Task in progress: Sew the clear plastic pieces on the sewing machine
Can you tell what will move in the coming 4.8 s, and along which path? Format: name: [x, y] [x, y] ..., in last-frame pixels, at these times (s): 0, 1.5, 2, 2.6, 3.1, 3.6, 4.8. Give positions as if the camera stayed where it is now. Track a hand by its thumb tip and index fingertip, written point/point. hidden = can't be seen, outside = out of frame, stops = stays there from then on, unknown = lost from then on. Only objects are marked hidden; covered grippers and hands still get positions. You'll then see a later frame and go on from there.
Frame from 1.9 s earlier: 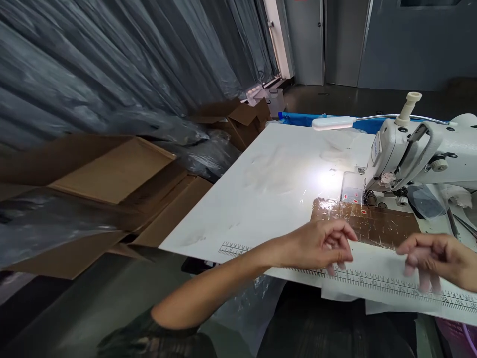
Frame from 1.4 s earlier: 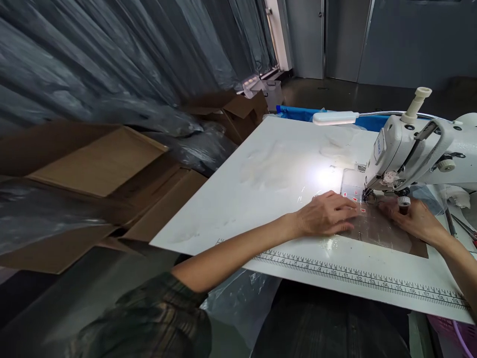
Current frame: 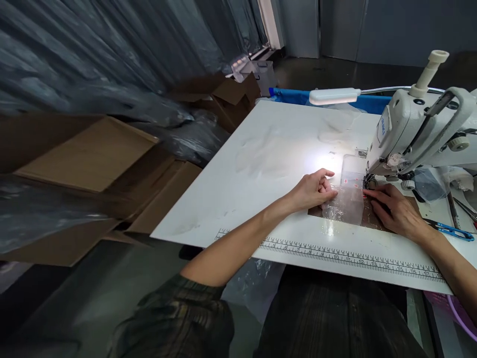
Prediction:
left hand: [335, 194]/[337, 178] [333, 198]/[337, 183] [333, 196]/[337, 182] [356, 202]/[353, 198] [358, 192]/[358, 184] [358, 196]/[360, 184] [355, 209]/[356, 202]
right hand: [372, 201]/[360, 192] [378, 208]/[363, 201] [375, 216]/[358, 211] [372, 218]/[357, 212] [371, 208]/[360, 199] stops

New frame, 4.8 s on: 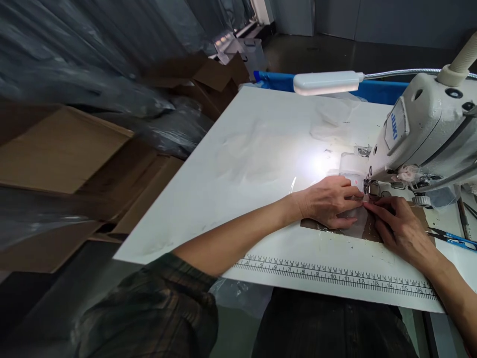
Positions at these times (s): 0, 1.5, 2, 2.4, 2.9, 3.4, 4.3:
clear plastic piece: [352, 209] [359, 204] [356, 208] [356, 206] [357, 199] [357, 199] [354, 194]
left hand: [355, 219]/[357, 209] [359, 209]/[359, 208] [359, 207]/[359, 209] [359, 214]/[363, 210] [357, 203]/[361, 207] [359, 211]/[356, 214] [354, 219]/[350, 213]
right hand: [377, 218]/[361, 204] [387, 204]/[372, 203] [367, 223]/[362, 210] [369, 214]/[361, 212] [382, 204]/[369, 199] [381, 205]/[369, 199] [374, 212]/[360, 199]

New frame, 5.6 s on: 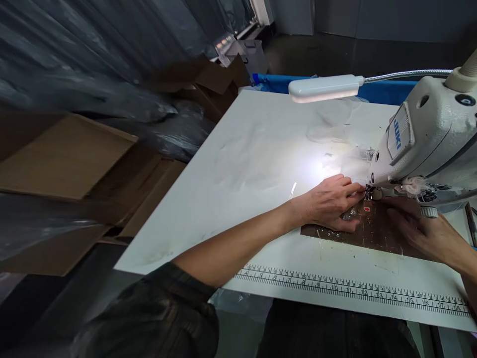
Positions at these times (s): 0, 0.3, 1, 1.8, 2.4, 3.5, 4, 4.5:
clear plastic piece: [355, 177] [353, 174] [350, 168] [337, 130] hidden hidden hidden hidden
clear plastic piece: hidden hidden hidden hidden hidden [286, 169] [319, 221] [352, 260]
left hand: [358, 221]/[363, 198] [359, 220]/[361, 194] [359, 194]/[366, 162] [346, 130]/[353, 125] [319, 144]/[317, 146] [277, 166]/[269, 172] [318, 220]/[313, 226] [350, 279]/[339, 233]
right hand: [390, 211]/[379, 203] [392, 200]/[383, 201] [390, 212]/[386, 206] stops

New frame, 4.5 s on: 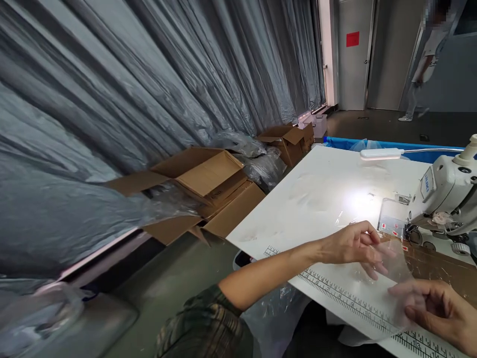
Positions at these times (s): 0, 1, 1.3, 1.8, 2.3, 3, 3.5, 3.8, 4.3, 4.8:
clear plastic piece: [388, 275] [405, 253] [401, 254] [397, 262] [396, 241] [400, 234] [403, 255] [386, 247] stops
left hand: [387, 262]/[378, 246] [383, 211]/[373, 216] [385, 212]/[375, 217] [392, 231]/[379, 232] [379, 224]/[377, 220] [394, 204]/[402, 202] [388, 259]/[392, 240] [389, 232]/[385, 236] [378, 233]/[378, 218] [376, 235]/[377, 220]
right hand: [402, 301]/[384, 293] [418, 239]/[420, 251] [418, 239]/[415, 253] [420, 284]/[410, 281] [419, 249]/[427, 260] [422, 253]/[420, 251] [420, 257]/[421, 252] [397, 247]/[389, 240] [408, 262]/[396, 248] [412, 259]/[399, 245]

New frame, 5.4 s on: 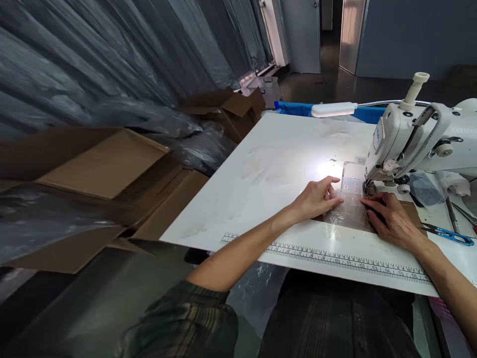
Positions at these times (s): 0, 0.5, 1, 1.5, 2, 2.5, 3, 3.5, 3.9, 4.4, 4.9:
left hand: [342, 201]/[341, 182] [341, 210]/[345, 201] [343, 230]/[346, 235] [341, 223]/[343, 228] [346, 225]/[346, 231] [346, 224]/[348, 226] [350, 221]/[348, 224] [350, 220]/[347, 223] [350, 220]/[348, 224] [348, 221]/[347, 224] [353, 206]/[354, 198]
right hand: [369, 211]/[358, 201] [368, 211]/[356, 199] [371, 209]/[359, 199] [370, 205]/[360, 196] [367, 209]/[356, 198] [372, 209]/[359, 198] [373, 209]/[359, 199] [373, 208]/[361, 195] [377, 205]/[366, 191] [372, 217]/[356, 210] [371, 217]/[355, 211]

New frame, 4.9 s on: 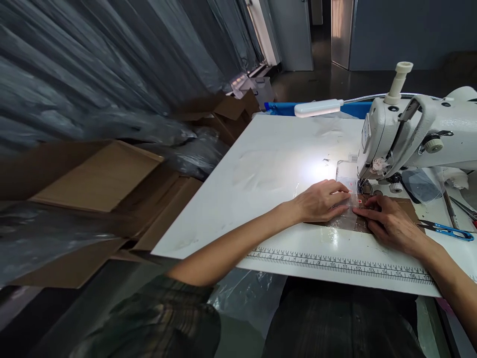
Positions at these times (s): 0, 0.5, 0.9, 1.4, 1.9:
left hand: [347, 207]/[349, 198] [350, 205]/[354, 191] [354, 204]/[355, 188] stops

